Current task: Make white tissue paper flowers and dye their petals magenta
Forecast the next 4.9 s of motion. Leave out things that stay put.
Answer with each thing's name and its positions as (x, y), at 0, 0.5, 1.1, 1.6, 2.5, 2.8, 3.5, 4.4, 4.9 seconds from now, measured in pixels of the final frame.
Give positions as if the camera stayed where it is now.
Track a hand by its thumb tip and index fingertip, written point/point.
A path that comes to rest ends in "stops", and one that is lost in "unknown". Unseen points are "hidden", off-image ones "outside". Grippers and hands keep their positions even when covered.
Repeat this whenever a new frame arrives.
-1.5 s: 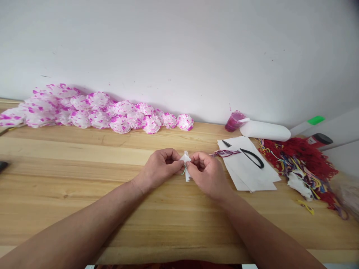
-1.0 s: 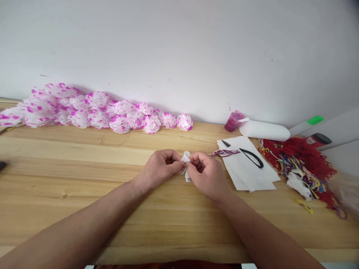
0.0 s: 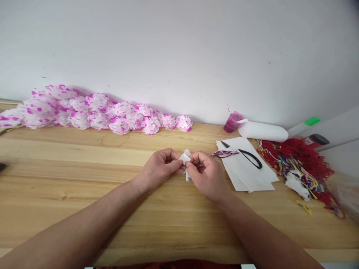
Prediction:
left hand: (186, 161)/(180, 164) (186, 159)/(180, 163) (184, 154)/(181, 158) (185, 161)/(183, 161) (184, 159)/(179, 160) (185, 158)/(181, 160) (186, 159)/(182, 160) (184, 158)/(181, 160) (187, 158)/(182, 158)
right hand: (187, 164)/(188, 166) (186, 163)/(187, 165) (201, 153)/(201, 159) (188, 160)/(191, 165) (189, 160)/(192, 165) (187, 164)/(191, 169) (188, 164)/(190, 169) stops

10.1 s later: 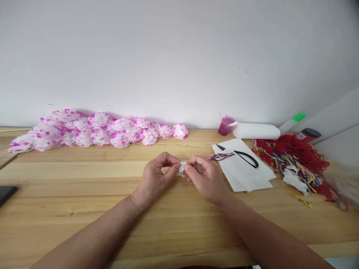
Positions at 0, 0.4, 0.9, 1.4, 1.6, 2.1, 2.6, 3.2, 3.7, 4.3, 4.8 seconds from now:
white pleated tissue paper flower: (182, 168) (181, 172) (179, 179) (182, 173) (180, 173) (181, 168) (179, 171) (179, 173) (182, 168) (181, 175) (180, 172)
left hand: (179, 164)/(178, 166) (179, 163)/(178, 165) (180, 161)/(181, 162) (179, 161)/(179, 156) (177, 158)/(178, 156) (177, 161)/(179, 155) (176, 158)/(177, 156) (177, 159)/(173, 164) (183, 169)/(182, 169) stops

